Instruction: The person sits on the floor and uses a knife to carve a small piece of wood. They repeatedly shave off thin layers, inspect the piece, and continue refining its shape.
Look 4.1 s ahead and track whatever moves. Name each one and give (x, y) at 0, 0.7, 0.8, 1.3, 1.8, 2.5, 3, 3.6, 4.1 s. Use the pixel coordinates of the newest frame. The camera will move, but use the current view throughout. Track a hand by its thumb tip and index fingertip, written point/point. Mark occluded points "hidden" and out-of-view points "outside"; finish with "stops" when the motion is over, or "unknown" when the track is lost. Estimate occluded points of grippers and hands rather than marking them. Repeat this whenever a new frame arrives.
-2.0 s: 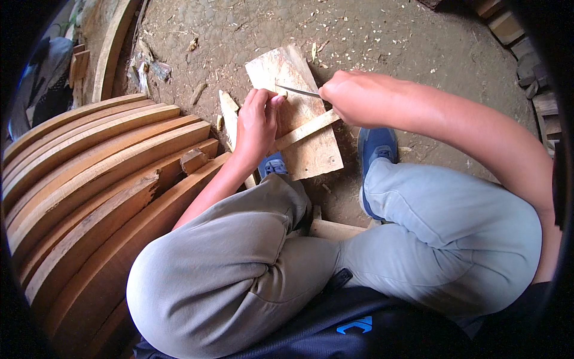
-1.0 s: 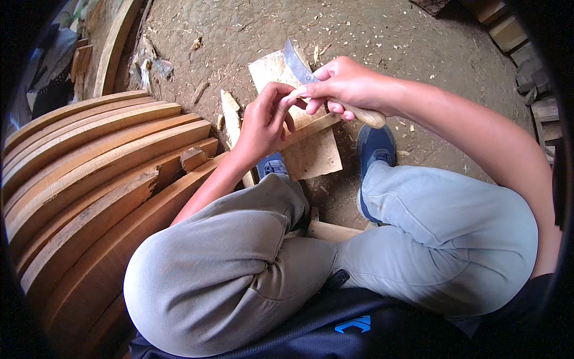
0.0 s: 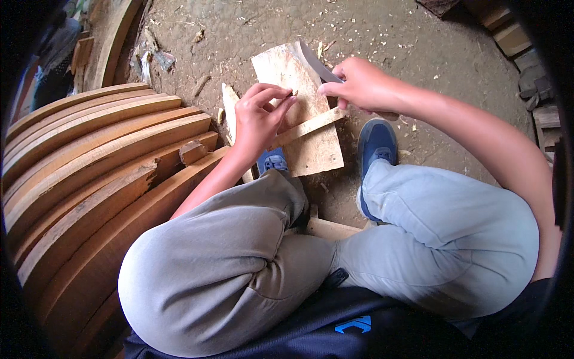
curved knife with wooden handle: (337, 81) (325, 99) (324, 99) (319, 98) (319, 100) (313, 97) (304, 93) (301, 91) (317, 97)
right hand: (323, 93)/(333, 96) (342, 106)/(336, 99) (344, 106)/(335, 99) (348, 103)/(337, 100) (348, 108)/(342, 105) (343, 123)/(334, 114) (339, 117)/(332, 108) (341, 108)/(331, 103) (344, 100)/(339, 99)

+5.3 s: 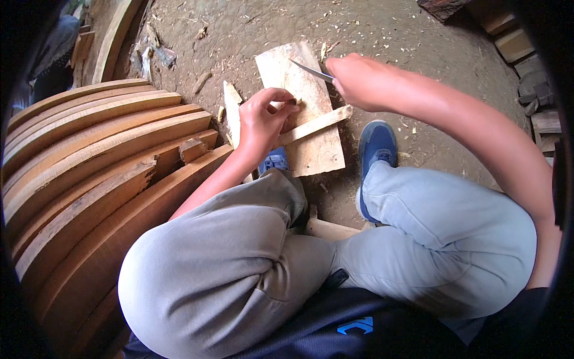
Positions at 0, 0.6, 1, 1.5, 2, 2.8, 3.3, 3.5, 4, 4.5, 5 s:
curved knife with wooden handle: (330, 79) (307, 66) (313, 75) stops
small carved wood piece: (297, 102) (278, 67) (281, 60) (271, 61) (278, 3) hidden hidden hidden hidden hidden hidden
left hand: (294, 106)/(291, 97) (278, 78)/(269, 69) (277, 68)/(271, 50) (271, 68)/(266, 66) outside unknown
right hand: (340, 82)/(342, 80) (316, 78)/(307, 61) (317, 79)/(302, 62) (276, 66)/(264, 55) unknown

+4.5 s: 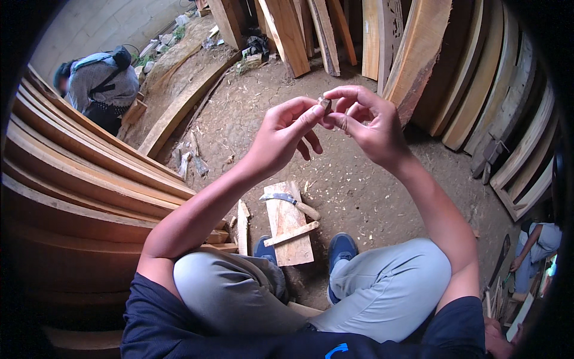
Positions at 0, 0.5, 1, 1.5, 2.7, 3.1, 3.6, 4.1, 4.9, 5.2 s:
small carved wood piece: (325, 104) (321, 113) (321, 117) (329, 111) (321, 119) (322, 121) (323, 115) (318, 119) (339, 103) (350, 97)
left hand: (320, 107)/(328, 113) (312, 107)/(322, 119) (316, 117)/(323, 126) (318, 131)/(313, 118) (318, 122)/(313, 116) (318, 123)/(312, 120) (318, 123)/(316, 112) (313, 121)/(316, 105) (306, 121)/(306, 117) (310, 121)/(308, 116)
right hand: (333, 116)/(327, 95) (327, 124)/(320, 106) (325, 126)/(321, 112) (330, 119)/(327, 108) (329, 126)/(319, 114) (327, 126)/(319, 113) (326, 125)/(325, 114) (324, 125)/(323, 119) (348, 107)/(342, 106) (360, 103)/(353, 101)

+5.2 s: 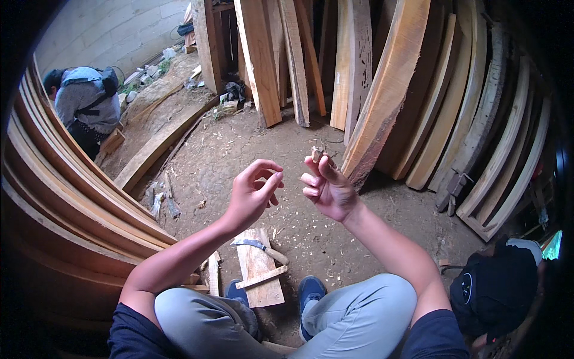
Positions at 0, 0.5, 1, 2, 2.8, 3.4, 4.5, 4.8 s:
small carved wood piece: (317, 154) (295, 166) (292, 170) (292, 168) (314, 156) (388, 126) (379, 126) (369, 126)
left hand: (281, 175)/(280, 170) (290, 178)/(288, 158) (285, 172)/(294, 168) (285, 174)/(294, 173) (282, 173)/(285, 184) (292, 181)/(292, 195) (294, 186)/(298, 198) (297, 189)/(304, 196)
right hand: (326, 160)/(320, 157) (302, 171)/(301, 167) (288, 181)/(293, 162) (292, 180)/(293, 160) (318, 161)/(307, 150) (398, 136)/(379, 121) (389, 134)/(372, 122) (380, 135)/(363, 124)

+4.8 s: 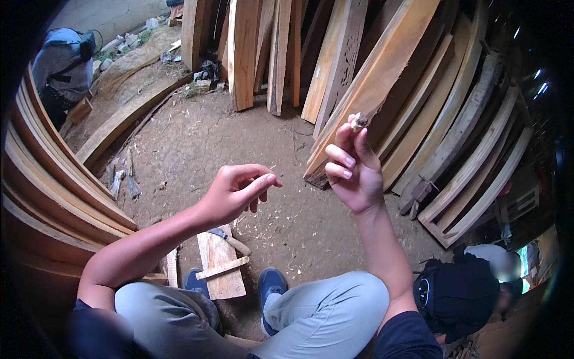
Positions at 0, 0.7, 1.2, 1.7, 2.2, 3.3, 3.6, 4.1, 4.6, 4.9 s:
curved knife with wooden handle: (227, 238) (227, 238) (227, 238) (227, 238) (227, 237) (248, 233) (251, 221) (243, 224) (235, 211) (239, 203)
small carved wood piece: (359, 121) (278, 144) (267, 158) (259, 167) (195, 206) (206, 242) (210, 242) (224, 234) (220, 216) (206, 183)
left hand: (273, 177)/(278, 185) (260, 154)/(268, 137) (262, 162)/(261, 157) (254, 169)/(252, 167) (195, 205)/(192, 205) (206, 239)/(204, 240) (208, 238)/(206, 239) (223, 230)/(221, 234) (220, 221)/(221, 212) (206, 185)/(204, 179)
right hand: (368, 131)/(352, 118) (291, 146)/(282, 145) (275, 158)/(268, 155) (259, 174)/(257, 165) (229, 246)/(235, 229) (251, 232)/(258, 232) (248, 222)/(254, 230) (233, 230)/(231, 232) (226, 216)/(226, 214) (229, 207)/(229, 208)

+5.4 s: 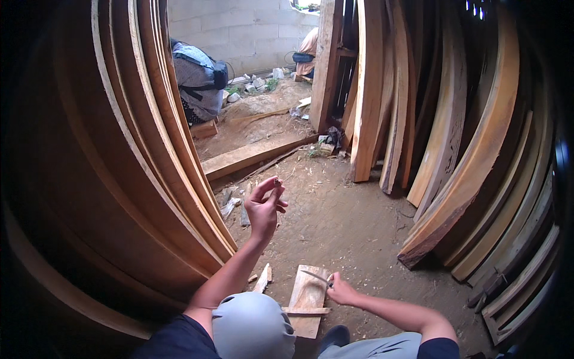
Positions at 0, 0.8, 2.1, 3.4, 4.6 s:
curved knife with wooden handle: (329, 283) (325, 292) stops
small carved wood piece: (279, 182) (246, 169) (229, 163) (334, 249) (340, 253)
left hand: (280, 186)/(277, 178) (249, 175)/(242, 169) (232, 171)/(223, 164) (332, 252)/(332, 249) (338, 259)/(340, 247)
right hand: (328, 288)/(334, 278) (329, 297)/(329, 285) (328, 304)/(325, 288) (335, 253)/(333, 246) (344, 265)/(347, 249)

